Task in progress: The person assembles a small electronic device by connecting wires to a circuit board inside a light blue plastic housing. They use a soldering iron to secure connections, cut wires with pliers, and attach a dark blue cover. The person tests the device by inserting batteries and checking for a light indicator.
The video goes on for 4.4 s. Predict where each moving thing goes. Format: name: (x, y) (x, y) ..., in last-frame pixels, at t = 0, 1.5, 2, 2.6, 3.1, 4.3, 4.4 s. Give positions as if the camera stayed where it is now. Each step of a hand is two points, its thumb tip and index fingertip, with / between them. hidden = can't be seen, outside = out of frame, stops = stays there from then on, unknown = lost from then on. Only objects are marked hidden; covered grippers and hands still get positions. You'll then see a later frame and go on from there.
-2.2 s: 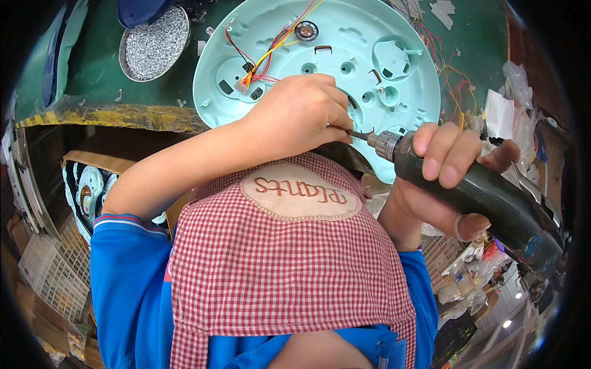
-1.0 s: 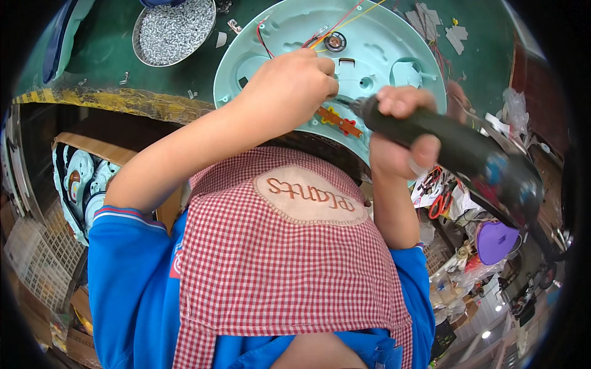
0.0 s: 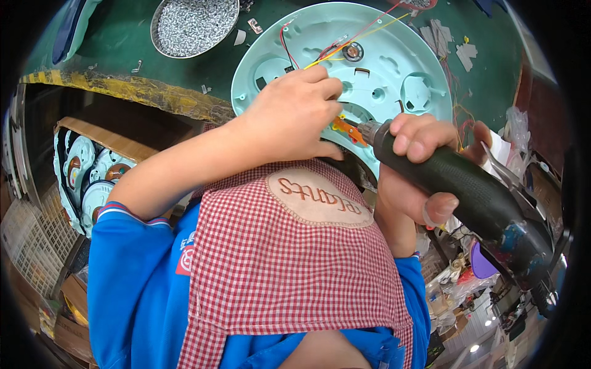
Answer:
black electric screwdriver: (466, 189) (489, 193) (487, 199) (490, 207) (488, 209) (492, 218) (493, 218)
small round speaker: (353, 52) (363, 81) (375, 65) (406, 132) (408, 127) hidden hidden
red and yellow wires with battery contacts: (356, 37) (381, 44) (384, 45) (385, 52) stops
left hand: (329, 139)/(337, 111) (337, 83)/(354, 62) (364, 72)/(382, 53) (399, 133)/(406, 126) (399, 127)/(407, 122) (395, 139)/(402, 128) (395, 140)/(402, 128)
right hand: (452, 234)/(486, 115) (490, 200)/(507, 158) (475, 201)/(497, 151) (485, 206)/(503, 166) (486, 208)/(504, 167) (482, 252)/(518, 184) (481, 253)/(519, 187)

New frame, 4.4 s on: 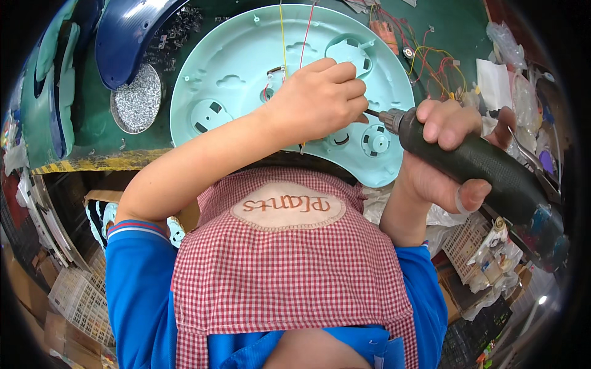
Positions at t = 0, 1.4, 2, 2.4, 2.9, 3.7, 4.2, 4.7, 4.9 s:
black electric screwdriver: (485, 168) (477, 150) (479, 148) (485, 169) (482, 171) (482, 173) (481, 156) (471, 140) (469, 129)
left hand: (354, 117)/(352, 103) (349, 109)/(348, 99) (342, 104)/(348, 92) (350, 119)/(358, 110) (349, 117)/(358, 109) (353, 114)/(359, 107) (345, 99)/(349, 89) stops
right hand: (480, 222)/(509, 106) (457, 157)/(473, 78) (457, 145)/(468, 70) (491, 222)/(515, 110) (482, 240)/(513, 106) (483, 242)/(519, 117) (476, 193)/(496, 91) (447, 140)/(465, 68) (455, 135)/(461, 55)

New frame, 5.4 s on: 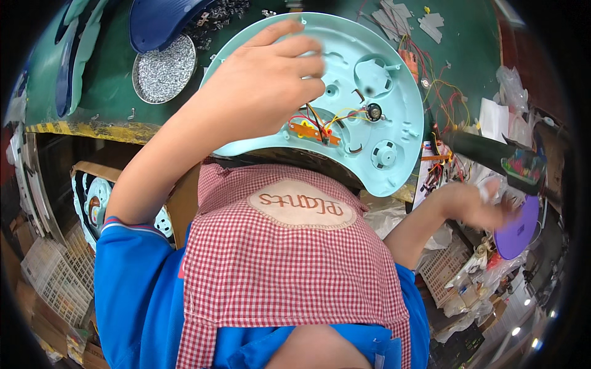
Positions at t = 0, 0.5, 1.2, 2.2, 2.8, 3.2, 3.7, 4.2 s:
red and yellow wires with battery contacts: (309, 113) (306, 94) (334, 103) (313, 115) (308, 117) (312, 116) (322, 114) (323, 115)
left hand: (296, 95)/(304, 91) (301, 121)/(313, 71) (333, 97)/(328, 92) (297, 141)/(288, 75) (297, 141)/(288, 77) (297, 141)/(289, 79) (307, 146)/(304, 91) (300, 108)/(300, 94)
right hand: (493, 174)/(507, 186) (312, 117)/(309, 99) (350, 86)/(335, 70) (322, 97)/(310, 91) (321, 102)/(310, 95) (321, 96)/(308, 91) (355, 98)/(334, 77) (350, 94)/(332, 81)

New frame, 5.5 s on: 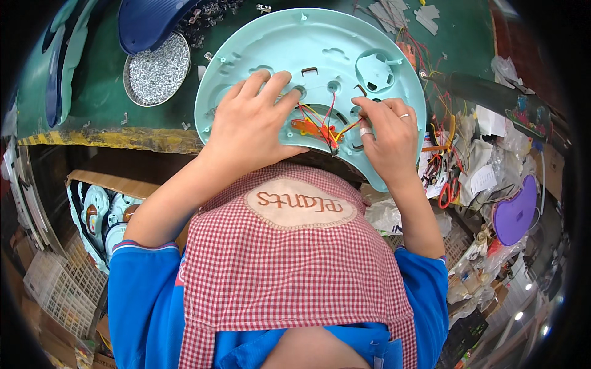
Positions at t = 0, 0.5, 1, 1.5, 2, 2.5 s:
dark blue plastic cover: (155, 18) (155, 18) outside (237, 64) (304, 77) (304, 79)
red and yellow wires with battery contacts: (344, 129) (343, 129) (348, 85) (360, 105) (345, 118) (349, 128)
left hand: (297, 141)/(294, 94) (275, 121)/(270, 90) outside unknown
right hand: (369, 121)/(358, 100) (366, 114)/(357, 90) (358, 57)/(355, 25) (374, 66)/(370, 52) (338, 85)/(339, 75) (342, 87)/(346, 103)

